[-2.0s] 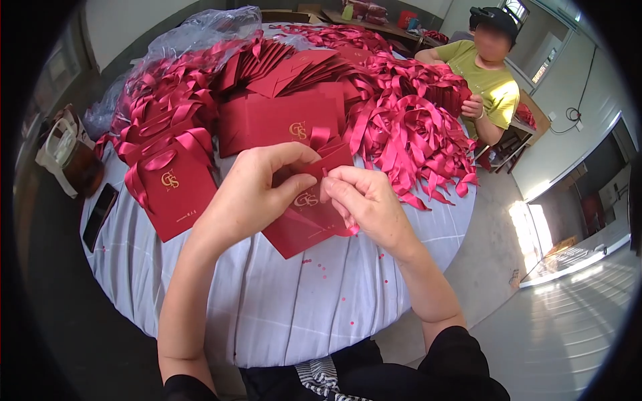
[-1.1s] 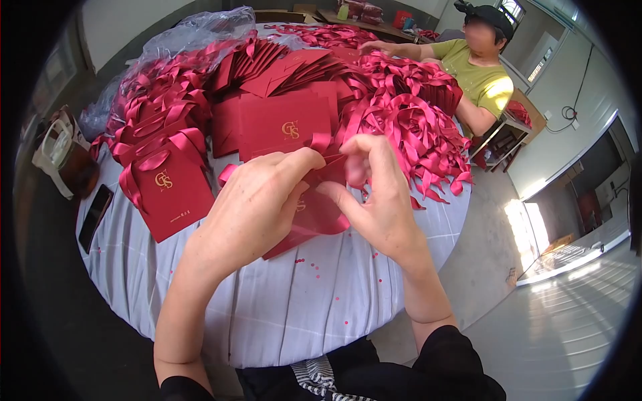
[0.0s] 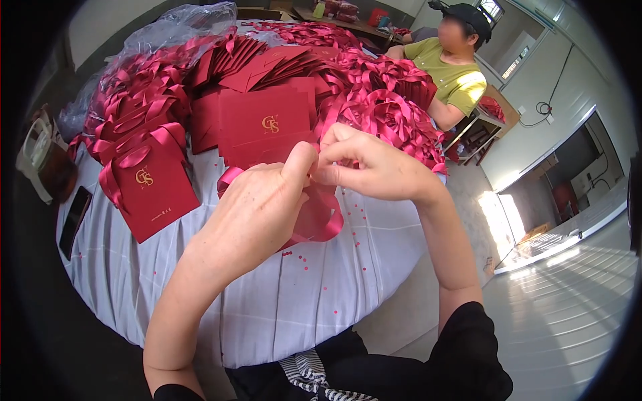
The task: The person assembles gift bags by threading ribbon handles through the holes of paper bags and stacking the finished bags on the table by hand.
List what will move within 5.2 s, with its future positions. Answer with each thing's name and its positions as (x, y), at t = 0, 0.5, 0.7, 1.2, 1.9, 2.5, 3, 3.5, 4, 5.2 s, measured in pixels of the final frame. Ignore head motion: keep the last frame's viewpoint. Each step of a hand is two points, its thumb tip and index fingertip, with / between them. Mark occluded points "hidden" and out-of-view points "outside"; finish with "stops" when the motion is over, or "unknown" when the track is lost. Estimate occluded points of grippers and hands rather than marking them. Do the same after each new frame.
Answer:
red paper gift bag: (307, 211) (317, 213) (323, 218) (366, 223) (329, 239) (314, 246) (315, 252) (316, 269) (298, 261) (288, 265)
pink satin ribbon: (330, 229) (331, 234) (336, 167) (360, 144) (342, 164) (325, 170) (335, 170) (334, 184) (310, 189) (236, 207)
left hand: (300, 194)/(305, 171) (301, 197)/(308, 181) (300, 198)/(308, 186) (326, 224)/(318, 201) (317, 210)/(305, 201) (307, 204)/(291, 203) (316, 218)/(302, 212) (322, 241)/(310, 237) (303, 229)/(291, 223) (217, 166)/(234, 171)
right hand: (323, 179)/(319, 179) (311, 180)/(313, 177) (330, 108)/(333, 118) (352, 79)/(338, 95) (318, 163)/(307, 163) (325, 149)/(332, 185) (324, 161)/(306, 165) (326, 157)/(317, 167) (308, 186)/(294, 197) (294, 202)/(290, 204)

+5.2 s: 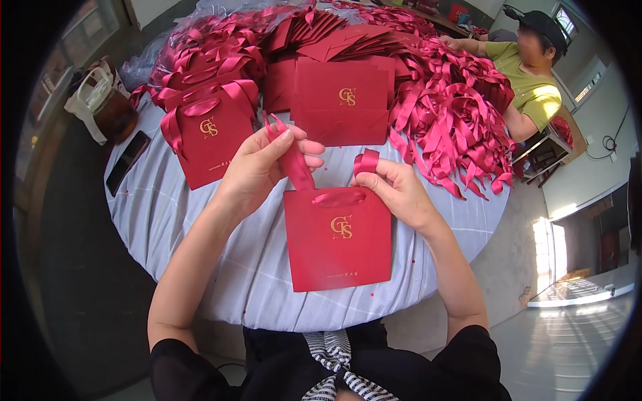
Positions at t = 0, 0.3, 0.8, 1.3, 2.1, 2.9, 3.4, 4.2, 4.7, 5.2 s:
red paper gift bag: (338, 239) (333, 244) (344, 250) (331, 227) (205, 151) (204, 164) stops
pink satin ribbon: (298, 168) (292, 174) (297, 178) (330, 186) (191, 117) (195, 134) stops
red paper gift bag: (342, 100) (342, 100) (342, 100) (342, 100) (342, 100) (343, 113) (338, 115) (339, 163) (333, 164) (330, 159)
pink satin ribbon: hidden hidden hidden hidden hidden hidden hidden hidden (444, 181) (435, 171)
left hand: (286, 126)/(301, 135) (289, 142)/(281, 117) (339, 234)/(360, 198) (301, 189)/(293, 173) (179, 135)/(163, 123) (307, 94)/(313, 70) (292, 106)/(311, 83) (277, 154)/(283, 138) stops
right hand: (358, 177)/(353, 179) (351, 182)/(352, 182) (355, 183)/(363, 187) (364, 164)/(358, 164) (245, 98)/(255, 90) (376, 109)/(383, 90) (372, 114)/(370, 81) (373, 147)/(374, 140) (457, 171)/(451, 160) (425, 159)/(428, 152)

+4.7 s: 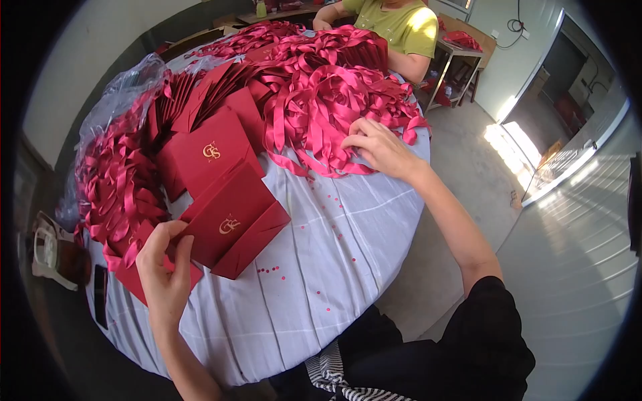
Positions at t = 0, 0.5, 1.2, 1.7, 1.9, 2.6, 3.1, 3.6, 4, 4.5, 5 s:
red paper gift bag: (232, 223) (227, 220) (225, 231) (228, 237) (229, 235) (224, 244) (232, 251) (245, 245) (251, 231) (255, 229) (225, 216)
pink satin ribbon: (353, 166) (322, 173) (287, 271) (292, 274) (292, 276) (241, 226) (269, 245) (274, 243) (249, 263) (211, 226) (219, 242)
left hand: (185, 237)/(182, 228) (184, 237)/(182, 228) (186, 230)/(192, 220) (192, 229)/(203, 221) (198, 233)/(204, 223) (212, 251)/(210, 230) (221, 250)/(209, 234) (235, 252)/(219, 238) (239, 252)/(222, 249) (234, 249)/(217, 245) (203, 232)/(187, 229)
right hand: (361, 150)/(348, 145) (308, 168)/(305, 162) (216, 210)/(225, 218) (219, 229)/(228, 225) (219, 229)/(229, 225) (223, 240)/(221, 207) (220, 231)/(235, 227) (228, 227)/(240, 225) (169, 196)/(175, 198) (142, 170)/(156, 157) (237, 255)/(244, 246)

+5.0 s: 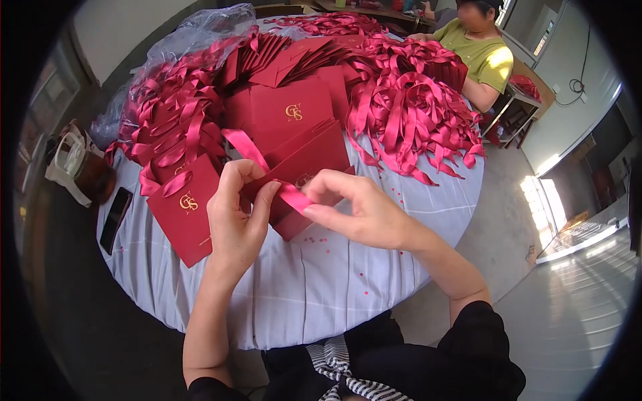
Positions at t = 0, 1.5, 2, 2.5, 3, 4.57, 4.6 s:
red paper gift bag: (303, 172) (332, 184) (321, 189) (331, 197) (348, 193) (353, 203) (353, 203)
pink satin ribbon: (290, 195) (368, 202) (350, 212) (359, 223) (369, 227) (362, 203) (363, 201)
left hand: (272, 182)/(258, 173) (312, 163)/(321, 145) (317, 158)/(322, 148) (330, 173)/(338, 158) (340, 180)/(355, 162) (341, 186)/(344, 172) (341, 186)/(344, 172)
right hand: (306, 213)/(313, 207) (437, 170)/(419, 165) (343, 172)/(338, 186) (351, 173)/(349, 192) (355, 170)/(358, 191) (345, 146)/(340, 154) (348, 136)/(342, 145)

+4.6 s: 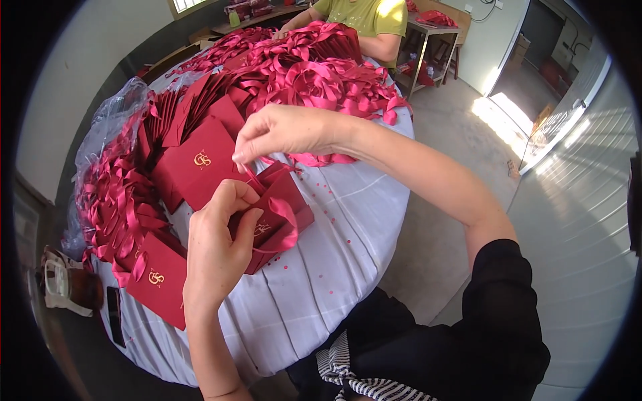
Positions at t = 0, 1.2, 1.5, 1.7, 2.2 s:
red paper gift bag: (270, 222) (283, 216) (285, 214) (286, 214) (276, 227)
pink satin ribbon: (284, 214) (265, 174) (268, 166) (270, 159) (257, 159)
left hand: (254, 211)/(247, 199) (279, 216)/(258, 206) (270, 207)/(260, 209) (269, 206)/(260, 206) (256, 205)/(248, 204)
right hand: (241, 165)/(244, 173) (250, 152)/(252, 177) (250, 134)/(254, 176) (263, 174)/(256, 187) (245, 164)/(248, 177)

